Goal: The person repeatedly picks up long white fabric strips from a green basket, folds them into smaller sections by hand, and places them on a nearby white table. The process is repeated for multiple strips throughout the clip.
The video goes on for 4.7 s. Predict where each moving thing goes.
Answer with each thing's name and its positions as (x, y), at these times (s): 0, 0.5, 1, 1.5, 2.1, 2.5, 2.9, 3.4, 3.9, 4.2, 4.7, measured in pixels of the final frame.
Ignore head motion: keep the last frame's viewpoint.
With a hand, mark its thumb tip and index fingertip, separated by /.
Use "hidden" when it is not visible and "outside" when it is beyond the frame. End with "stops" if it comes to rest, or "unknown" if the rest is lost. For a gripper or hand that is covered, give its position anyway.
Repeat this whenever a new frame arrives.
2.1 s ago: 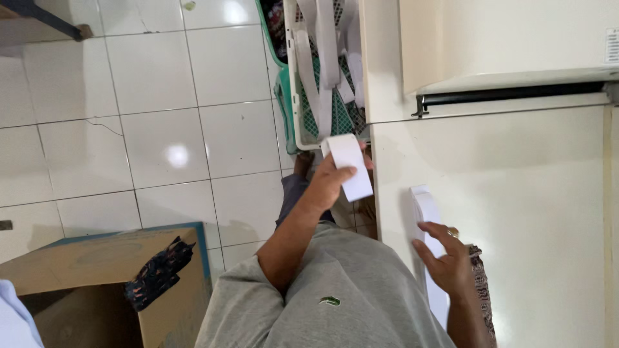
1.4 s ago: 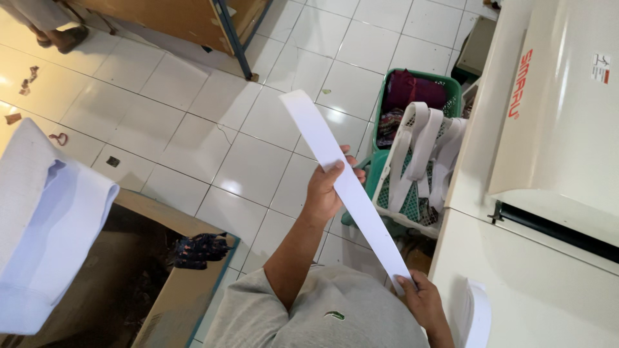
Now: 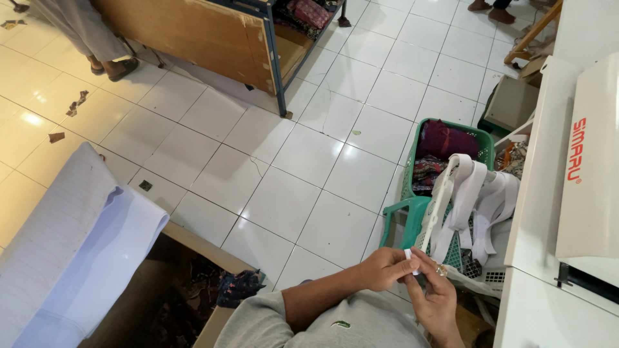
long white fabric strip bundle: (410, 260) (413, 256) (412, 268) (415, 271) (411, 272) (418, 269) (420, 275) (421, 273) (425, 271) (419, 270) (411, 259)
left hand: (416, 262)/(416, 274) (411, 259)/(414, 271) (412, 270)/(412, 285) (412, 273)/(412, 287) (410, 276)/(407, 291) (412, 273)/(413, 282) (411, 281)/(415, 294) (410, 279)/(410, 294) (414, 271)/(402, 277) (414, 275)/(428, 267) (412, 261)/(409, 277)
right hand: (409, 277)/(411, 257) (410, 265)/(411, 250) (428, 263)/(410, 265) (432, 264)/(415, 266) (431, 266)/(416, 269) (425, 275)/(418, 265) (437, 269)/(423, 268) (432, 270)/(422, 267) (427, 272)/(425, 268) (419, 271)/(419, 265) (406, 275)/(408, 270)

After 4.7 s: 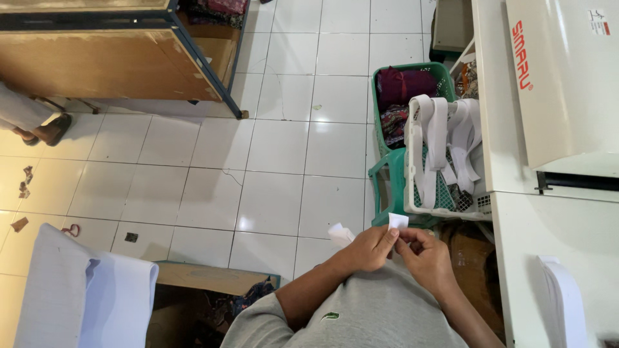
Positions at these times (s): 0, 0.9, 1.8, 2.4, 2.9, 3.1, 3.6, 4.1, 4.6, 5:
long white fabric strip bundle: (397, 225) (416, 222) (410, 215) (335, 189) (352, 194) (363, 190) (385, 217) (405, 214) (397, 229) (404, 219)
left hand: (396, 229)/(401, 243) (414, 219)/(417, 239) (431, 210)/(438, 220) (275, 139)/(288, 135) (257, 163)/(259, 159) (250, 165)/(253, 163) (352, 205)/(351, 212) (391, 215)/(400, 229) (394, 227)/(400, 238) (393, 229)/(400, 242)
right hand: (398, 242)/(398, 235) (422, 241)/(427, 242) (389, 256)/(397, 229) (427, 276)/(426, 267) (457, 238)/(463, 232) (485, 231)/(486, 225) (406, 226)/(404, 219) (393, 226)/(391, 208) (407, 220)/(396, 220) (410, 219)/(395, 223)

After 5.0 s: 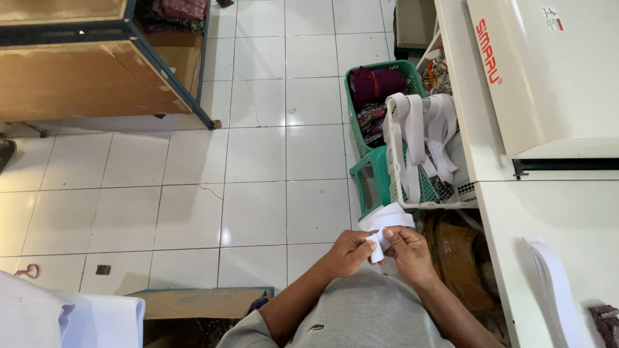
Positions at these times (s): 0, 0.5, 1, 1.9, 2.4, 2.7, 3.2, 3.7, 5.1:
long white fabric strip bundle: (383, 230) (379, 244) (385, 233) (393, 238) (382, 241) (374, 239) (378, 243) (374, 237) (418, 241)
left hand: (373, 242)/(381, 255) (372, 246)/(376, 259) (377, 243)/(386, 250) (381, 243)/(374, 229) (375, 229)/(392, 251) (377, 234)/(381, 256) (374, 228)/(376, 254) (372, 252)/(367, 251) (405, 258)/(403, 259)
right hand: (390, 230)/(375, 235) (398, 226)/(387, 231) (386, 239)/(379, 233) (393, 237)/(388, 231) (383, 234)/(388, 229) (378, 246)/(377, 242) (376, 243)/(381, 244) (376, 246)/(378, 251) (404, 264)/(407, 239)

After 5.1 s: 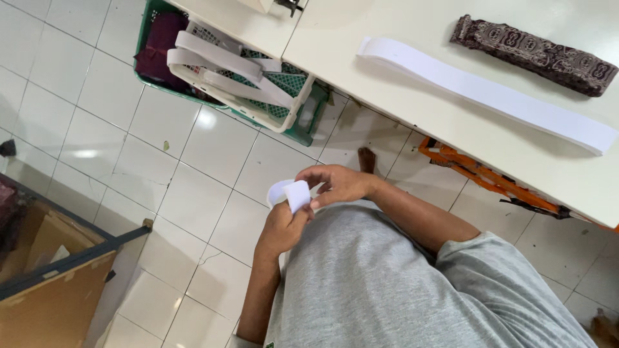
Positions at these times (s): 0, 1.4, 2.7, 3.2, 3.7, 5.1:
long white fabric strip bundle: (292, 194) (453, 76) (497, 88) stops
long white fabric strip bundle: hidden hidden (253, 105) (269, 99) (295, 99) (388, 157)
left hand: (306, 208)/(310, 204) (390, 68)/(387, 11) (276, 88)/(275, 107) (287, 97)/(290, 104) (312, 109)/(322, 100) (406, 164)/(415, 152)
right hand: (316, 205)/(299, 183) (576, 63)/(602, 52) (438, 144)/(450, 147) (423, 148)/(435, 150) (394, 116)/(403, 115) (436, 167)/(425, 153)

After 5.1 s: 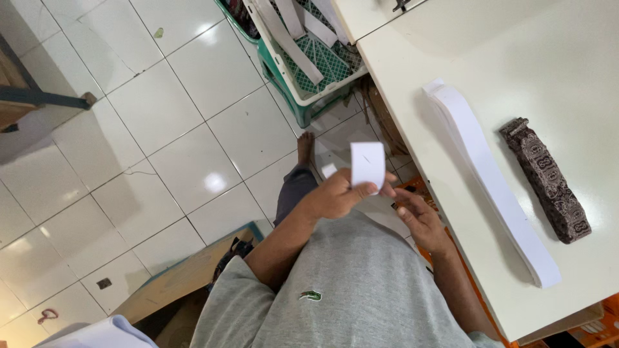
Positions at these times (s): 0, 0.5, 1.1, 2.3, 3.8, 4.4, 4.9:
long white fabric strip bundle: (367, 169) (402, 189) (383, 188) (397, 199) (379, 187) (359, 180) (343, 181)
left hand: (376, 186)/(391, 182) (402, 209)/(379, 186) (389, 198)/(390, 205) (390, 214)/(392, 225) (377, 200)/(379, 192) (359, 194)/(361, 185) (347, 189)/(346, 191)
right hand: (396, 208)/(396, 191) (409, 197)/(409, 186) (383, 213)/(384, 191) (418, 192)/(407, 192) (382, 196)/(382, 193) (364, 191)/(365, 192) (372, 193)/(375, 192)

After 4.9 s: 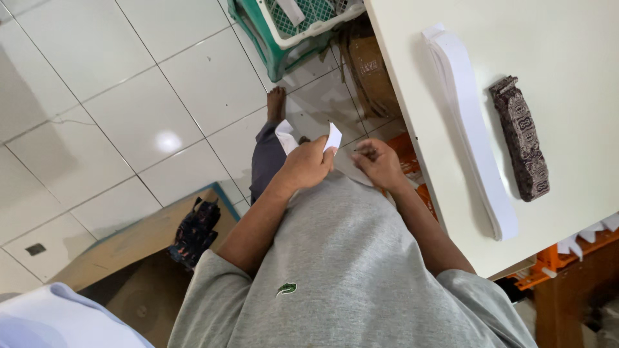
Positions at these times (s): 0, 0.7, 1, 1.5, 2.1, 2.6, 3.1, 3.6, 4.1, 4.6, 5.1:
long white fabric strip bundle: (329, 140) (323, 126) (263, 110) (248, 136) (340, 141) (346, 143) (343, 154) (354, 146) (354, 152) (369, 143) (364, 154)
left hand: (333, 149)/(331, 152) (327, 129)/(340, 125) (188, 77)/(210, 62) (89, 113)/(108, 94) (343, 155)/(332, 171) (353, 153)/(355, 161) (340, 159)/(344, 175) (352, 163)/(357, 174) (355, 165)/(360, 174) (352, 156)/(358, 175) (363, 151)/(374, 163)
right hand: (356, 156)/(359, 155) (326, 170)/(332, 127) (340, 171)/(346, 151) (382, 178)/(381, 170) (338, 151)/(340, 140) (353, 164)/(347, 136) (353, 150)/(345, 153) (355, 167)/(349, 152) (357, 166)/(353, 156) (359, 171)/(359, 153) (370, 152)/(382, 134)

